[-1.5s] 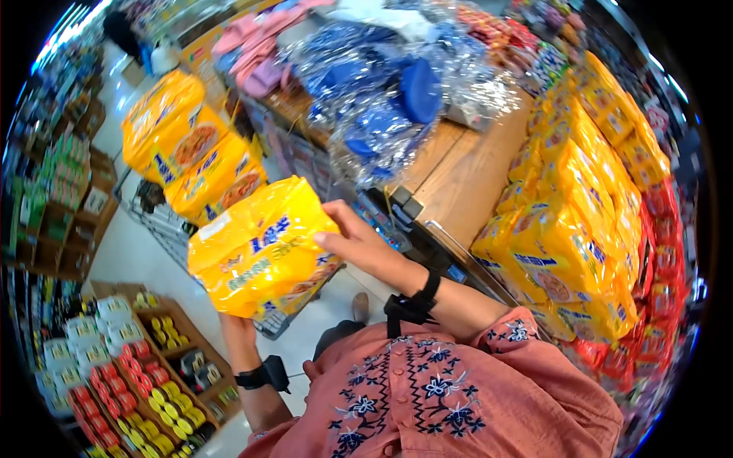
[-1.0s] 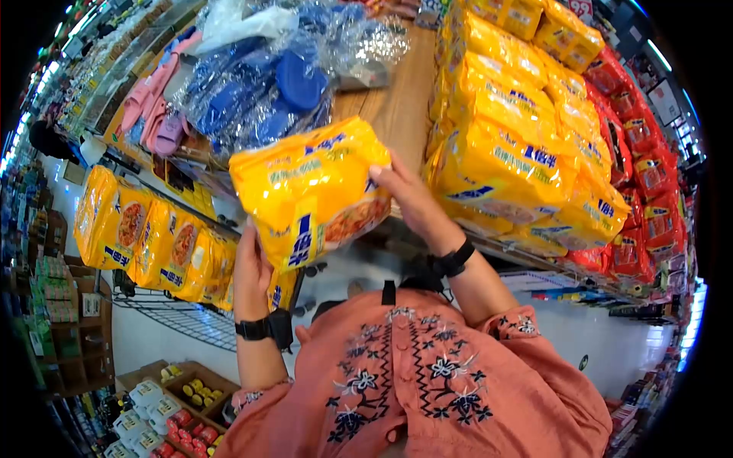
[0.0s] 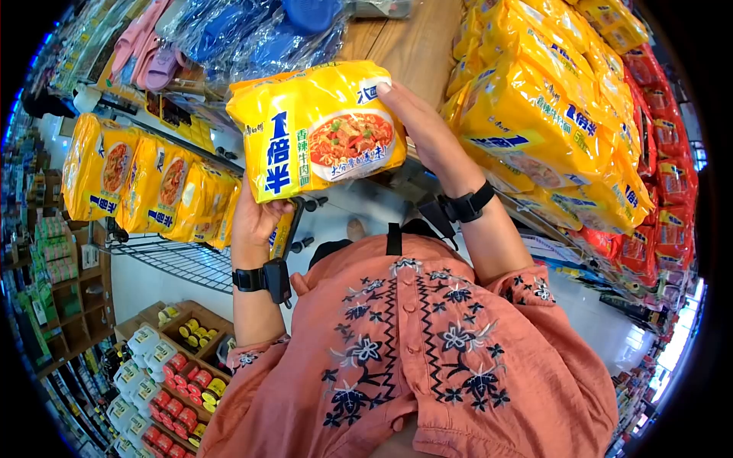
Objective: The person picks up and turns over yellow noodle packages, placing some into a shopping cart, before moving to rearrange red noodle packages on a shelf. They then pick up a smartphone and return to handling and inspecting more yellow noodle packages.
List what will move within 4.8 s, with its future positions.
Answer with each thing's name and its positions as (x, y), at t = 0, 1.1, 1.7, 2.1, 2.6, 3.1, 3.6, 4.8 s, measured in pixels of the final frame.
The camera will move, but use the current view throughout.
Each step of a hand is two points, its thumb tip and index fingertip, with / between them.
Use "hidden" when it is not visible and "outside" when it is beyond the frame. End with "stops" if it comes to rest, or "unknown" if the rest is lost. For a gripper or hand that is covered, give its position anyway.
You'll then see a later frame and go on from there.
yellow instant noodle multipack: (318, 129) (341, 103) (373, 100) (330, 115) (342, 127) (335, 131) (332, 134) (339, 139)
left hand: (247, 167)/(270, 163) (274, 145)/(295, 153) (283, 135)/(322, 131) (297, 153)/(317, 133) (259, 133)/(297, 118) (257, 150)/(287, 131) (259, 153)/(284, 140) (266, 155)/(287, 144)
right hand: (385, 85)/(365, 86) (398, 102)/(368, 104) (415, 108)/(375, 97) (376, 108)/(357, 111) (414, 103)/(386, 104) (401, 125)/(378, 118) (388, 131)/(365, 131) (416, 118)/(384, 120)

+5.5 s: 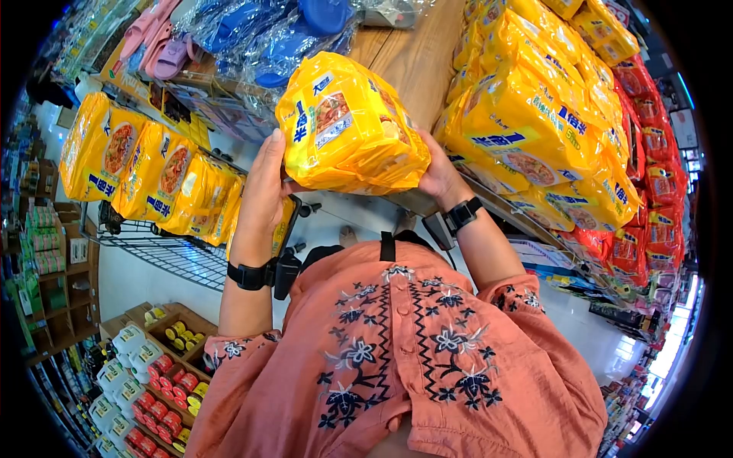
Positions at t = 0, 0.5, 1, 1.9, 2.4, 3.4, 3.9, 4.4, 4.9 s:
yellow instant noodle multipack: (349, 126) (350, 122) (377, 109) (336, 112) (354, 122) (365, 148) (389, 168) (448, 221) (499, 271)
left hand: (275, 130)/(301, 129) (278, 127)/(304, 124) (278, 122)/(299, 116) (284, 137)/(314, 122) (264, 123)/(298, 112) (289, 129)/(317, 125) (322, 143)/(346, 146) (374, 200)/(395, 187) (453, 261)/(463, 238)
right hand: (414, 128)/(387, 128) (411, 129)/(385, 130) (409, 129)/(380, 126) (419, 101)/(389, 113) (427, 107)/(396, 105) (428, 134)/(395, 139) (458, 163)/(419, 164) (505, 236)/(484, 215) (543, 283)/(527, 265)

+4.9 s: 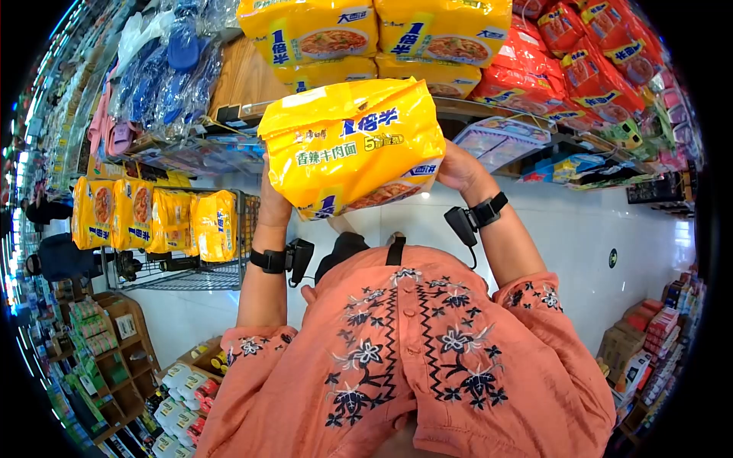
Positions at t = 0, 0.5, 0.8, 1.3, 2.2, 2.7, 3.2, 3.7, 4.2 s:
yellow instant noodle multipack: (352, 147) (397, 154) (429, 155) (521, 101) outside outside outside stops
left hand: (271, 156)/(294, 138) (329, 132)/(339, 120) (377, 111)/(383, 106) (557, 58)/(486, 1) unknown
right hand: (422, 133)/(398, 128) (479, 134)/(446, 133) (522, 159)/(479, 148) (612, 163)/(570, 119) unknown

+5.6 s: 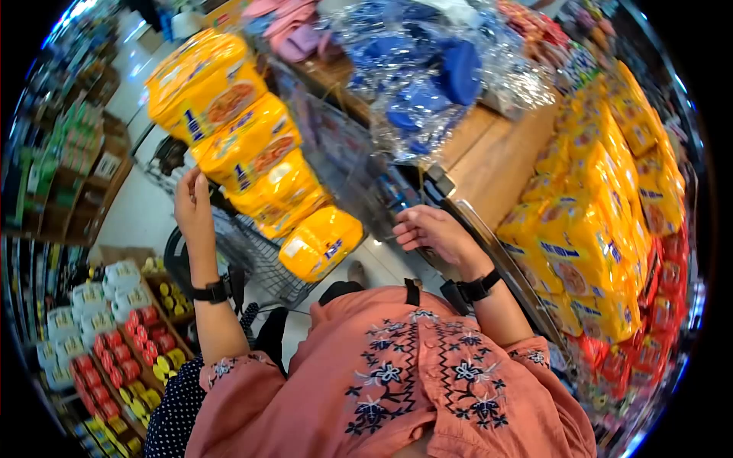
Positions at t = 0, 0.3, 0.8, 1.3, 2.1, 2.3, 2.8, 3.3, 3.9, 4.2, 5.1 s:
yellow instant noodle multipack: (206, 88) (206, 88) (204, 86) (229, 140) (204, 82) (197, 87) (230, 174) (408, 257) (473, 293) (483, 300) (486, 308)
left hand: (201, 177)/(198, 170) (151, 141)/(139, 140) (153, 100)/(157, 110) (153, 104)/(153, 121) (151, 102)/(156, 114) (150, 104)/(155, 118) (130, 151)/(136, 169) (363, 193)/(378, 185) (465, 278)/(474, 275) (480, 287)/(489, 286) (503, 306)/(500, 302)
right hand: (412, 211)/(400, 218) (399, 209)/(390, 216) (432, 197)/(421, 204) (431, 183)/(421, 192) (406, 183)/(397, 193) (382, 176)/(373, 185) (333, 148)/(302, 154) (475, 248)/(447, 242) (532, 319)/(512, 306) (535, 331)/(515, 318) (532, 329)/(515, 319)

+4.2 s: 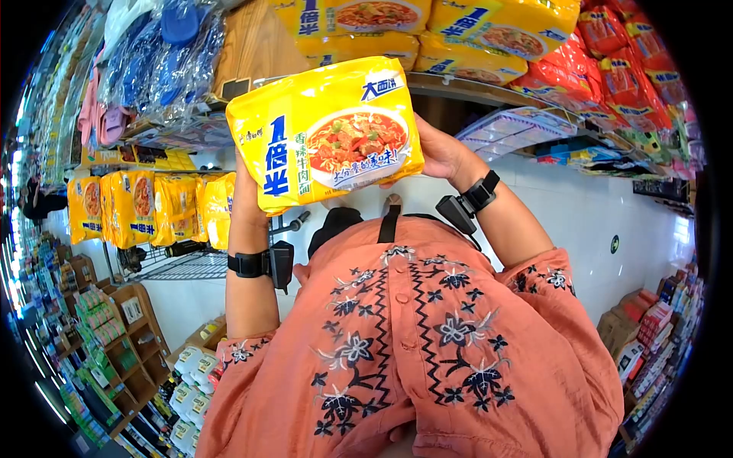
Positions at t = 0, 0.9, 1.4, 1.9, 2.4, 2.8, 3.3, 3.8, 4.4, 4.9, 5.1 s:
yellow instant noodle multipack: (325, 133) (347, 135) (363, 118) (367, 118) (363, 122) (338, 147) (311, 150) (317, 149) (320, 142) (316, 139) (305, 132)
left hand: (239, 138)/(275, 122) (266, 128)/(299, 121) (301, 124)/(302, 107) (304, 126)/(308, 108) (300, 132)/(298, 114) (265, 152)/(293, 141) (208, 184)/(236, 149) (253, 199)/(250, 176) (265, 209)/(255, 185) (251, 199)/(243, 177) (226, 185)/(221, 163)
right hand: (405, 105)/(368, 114) (420, 105)/(391, 115) (433, 103)/(398, 105) (434, 105)/(399, 108) (431, 103)/(397, 106) (410, 99)/(379, 109) (394, 97)/(373, 93) (399, 125)/(376, 113) (399, 133)/(377, 110) (397, 120)/(372, 108) (385, 110)/(361, 98)

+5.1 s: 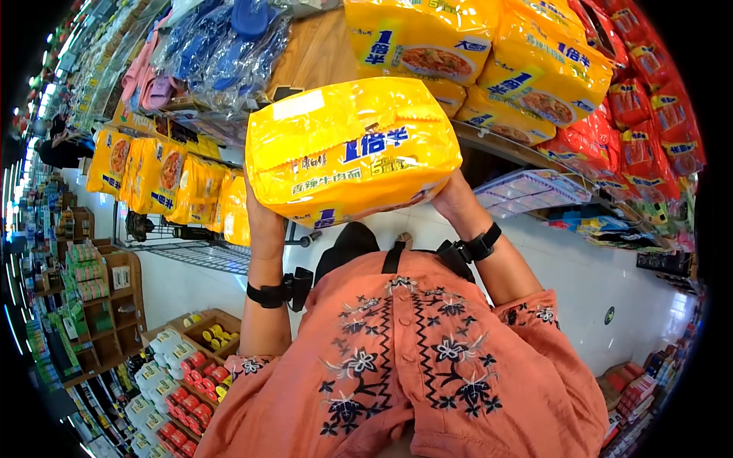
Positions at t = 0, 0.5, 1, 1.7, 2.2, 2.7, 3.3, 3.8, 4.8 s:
yellow instant noodle multipack: (352, 151) (303, 107) (255, 113) (279, 70) (225, 79) (265, 91) (282, 112) (292, 118) outside
left hand: (272, 179)/(269, 158) (242, 122)/(260, 113) (239, 101)/(274, 91) (212, 85)/(215, 74) (196, 127)/(230, 98) (214, 120)/(262, 83) (225, 137)/(270, 100) (235, 144)/(282, 107) (191, 15)/outside
right hand: (430, 148)/(410, 133) (362, 91)/(359, 86) (326, 53)/(314, 70) (317, 45)/(297, 44) (309, 33)/(316, 19) (358, 51)/(355, 37) (402, 76)/(382, 60) (426, 75)/(395, 65) (447, 23)/outside

